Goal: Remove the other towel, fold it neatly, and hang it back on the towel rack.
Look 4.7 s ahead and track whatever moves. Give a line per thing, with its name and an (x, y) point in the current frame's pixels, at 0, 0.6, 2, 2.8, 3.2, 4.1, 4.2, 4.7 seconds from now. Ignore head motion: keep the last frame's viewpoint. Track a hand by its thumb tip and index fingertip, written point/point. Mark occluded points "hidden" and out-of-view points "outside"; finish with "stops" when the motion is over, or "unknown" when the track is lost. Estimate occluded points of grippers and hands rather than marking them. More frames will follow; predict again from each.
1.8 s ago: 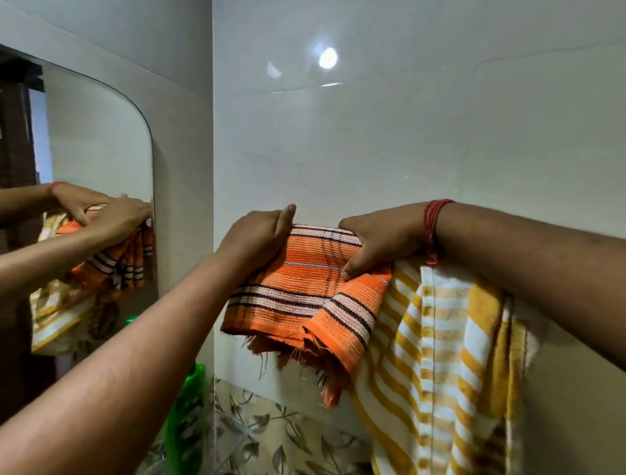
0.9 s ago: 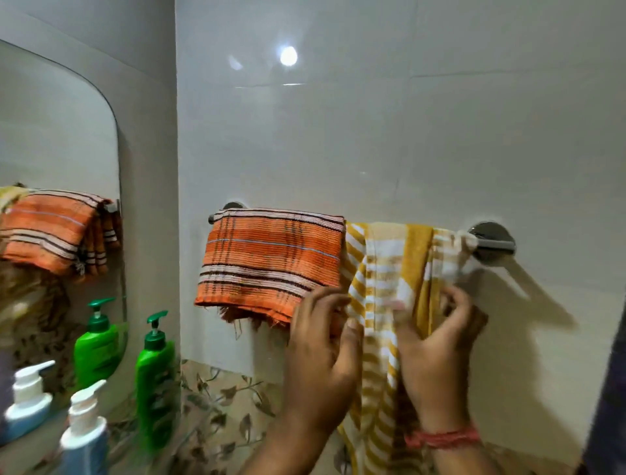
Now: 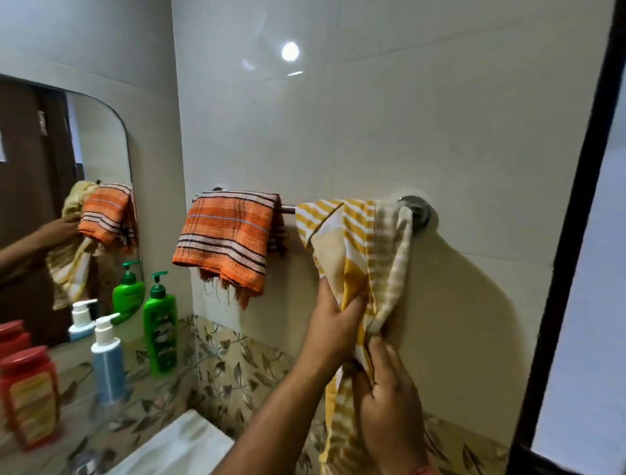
yellow and white striped towel: (354, 304) (357, 350) outside outside outside outside outside outside
left hand: (363, 293)/(349, 268) outside/(362, 415) (194, 412)/(213, 445) (180, 469)/(175, 473) outside outside outside (124, 474)/(121, 455)
right hand: (346, 368)/(359, 338) (372, 355)/(375, 327) (175, 452)/(178, 450) (192, 474)/(162, 455) (229, 408)/(240, 413) outside outside outside

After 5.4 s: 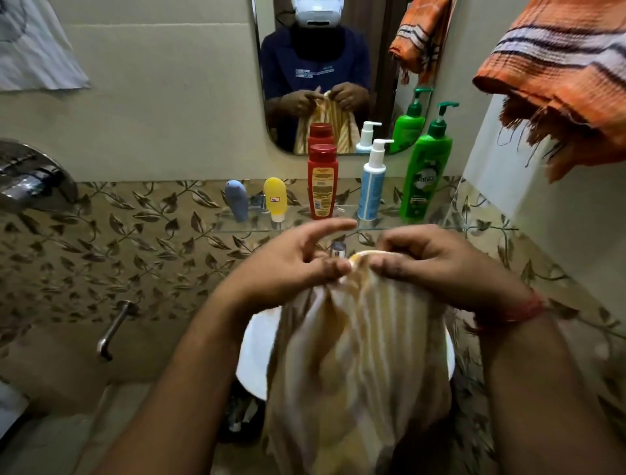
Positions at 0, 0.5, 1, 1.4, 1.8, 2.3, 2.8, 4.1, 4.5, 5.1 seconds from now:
yellow and white striped towel: (357, 367) (352, 364) (346, 379) (358, 353) (354, 375) (334, 372) (339, 357) (323, 374) (329, 378) (332, 391)
left hand: (352, 266)/(360, 236) (335, 268)/(345, 243) (358, 290)/(368, 272) (314, 269)/(324, 264) (352, 291)/(349, 299) (348, 293)/(348, 281) (298, 250)/(297, 241) (328, 262)/(336, 243) (327, 267)/(325, 254) (333, 275)/(334, 263)
right hand: (367, 262)/(376, 275) (375, 263)/(389, 274) (380, 275)/(383, 283) (404, 266)/(411, 279) (372, 286)/(380, 286) (360, 290)/(363, 284) (378, 306)/(386, 314) (333, 268)/(342, 281) (335, 269)/(339, 270) (342, 268)/(346, 271)

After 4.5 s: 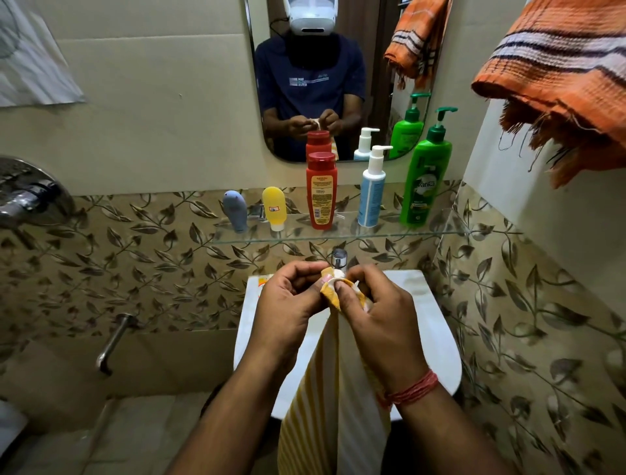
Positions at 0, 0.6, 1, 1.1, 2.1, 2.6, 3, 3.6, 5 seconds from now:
yellow and white striped towel: (335, 397) (338, 410) (326, 369) (319, 366) (299, 391) (277, 401) (275, 400) (271, 363) (248, 375)
left hand: (329, 280)/(326, 266) (336, 287)/(336, 275) (255, 260)/(259, 247) (236, 254)/(239, 239) (285, 261)/(294, 254) (265, 254)/(276, 244) (239, 238)/(245, 226) (153, 220)/(154, 206) (199, 201)/(205, 183)
right hand: (337, 282)/(342, 283) (344, 280)/(349, 283) (359, 333)/(367, 338) (365, 338)/(381, 345) (289, 304)/(291, 295) (267, 317)/(301, 334) (269, 352)/(294, 362) (332, 313)/(336, 333) (269, 352)/(256, 355)

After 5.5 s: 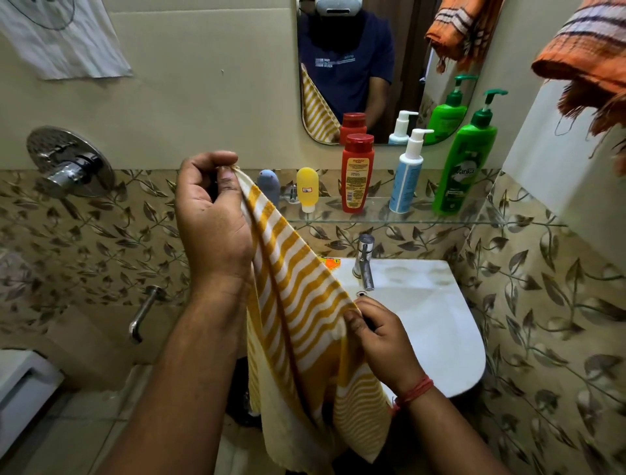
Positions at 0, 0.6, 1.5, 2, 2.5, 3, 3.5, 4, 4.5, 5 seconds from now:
yellow and white striped towel: (308, 333) (344, 374) (357, 351) (336, 343) (337, 341) (333, 344) (329, 336) (333, 340) (345, 359) (383, 394)
left hand: (223, 174)/(228, 156) (317, 232)/(330, 242) (334, 232)/(333, 239) (262, 200)/(264, 203) (248, 196)/(250, 201) (276, 194)/(278, 199) (287, 186)/(293, 190) (231, 185)/(236, 194) (299, 201)/(282, 191) (405, 313)/(390, 294)
right hand: (344, 305)/(345, 325) (353, 293)/(359, 310) (373, 290)/(369, 305) (371, 318)/(377, 329) (390, 325)/(397, 325) (380, 315)/(379, 323) (388, 318)/(390, 329) (396, 319)/(405, 329) (397, 313)/(418, 320) (391, 301)/(397, 306)

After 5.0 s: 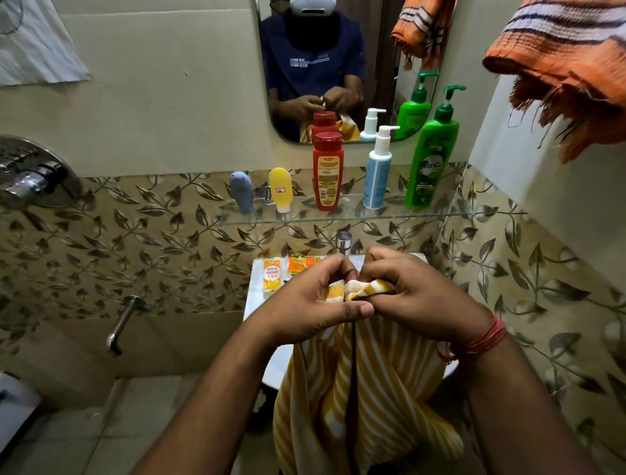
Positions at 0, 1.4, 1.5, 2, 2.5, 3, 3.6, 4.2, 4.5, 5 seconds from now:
yellow and white striped towel: (352, 387) (338, 361) (339, 362) (347, 392) (368, 402) (387, 425) (431, 456) (356, 461) (323, 435) (324, 407)
left hand: (371, 306)/(357, 288) (328, 275)/(327, 288) (327, 275)/(327, 288) (338, 283)/(342, 295) (348, 292)/(351, 303) (357, 322)/(363, 333) (344, 303)/(356, 293) (347, 290)/(368, 276) (334, 311)/(342, 293) (325, 291)/(325, 287)
right hand: (357, 295)/(364, 299) (407, 289)/(391, 283) (406, 294)/(399, 294) (390, 360)/(416, 358) (435, 337)/(435, 326) (475, 344)/(479, 353) (515, 350)/(495, 335) (354, 335)/(348, 326) (339, 334)/(338, 335) (335, 295)/(337, 296)

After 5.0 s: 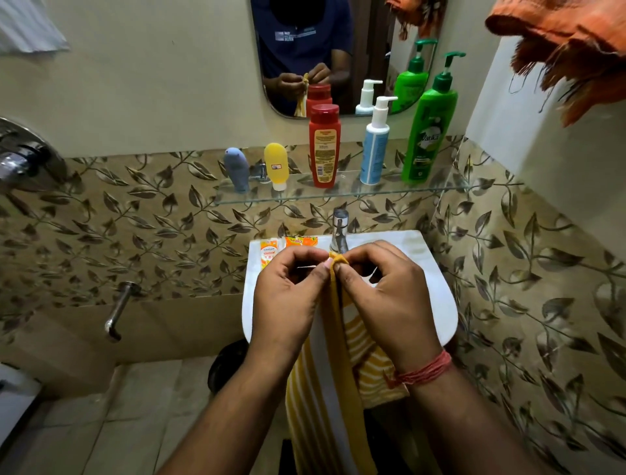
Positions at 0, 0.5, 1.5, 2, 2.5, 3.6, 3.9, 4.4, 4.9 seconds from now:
yellow and white striped towel: (333, 372) (350, 352) (342, 342) (318, 316) (314, 305) (287, 303) (302, 311) (315, 308) (350, 313)
left hand: (329, 262)/(329, 257) (341, 254)/(343, 242) (323, 227)/(327, 221) (252, 199)/(251, 192) (232, 186)/(229, 179) (193, 181)/(185, 173) (196, 196)/(190, 188) (202, 195)/(198, 187) (217, 201)/(214, 193)
right hand: (339, 265)/(341, 266) (346, 251)/(357, 257) (337, 262)/(346, 264) (352, 305)/(351, 307) (386, 279)/(381, 272) (361, 325)/(369, 330) (393, 306)/(400, 313) (412, 276)/(422, 288) (469, 233)/(474, 251)

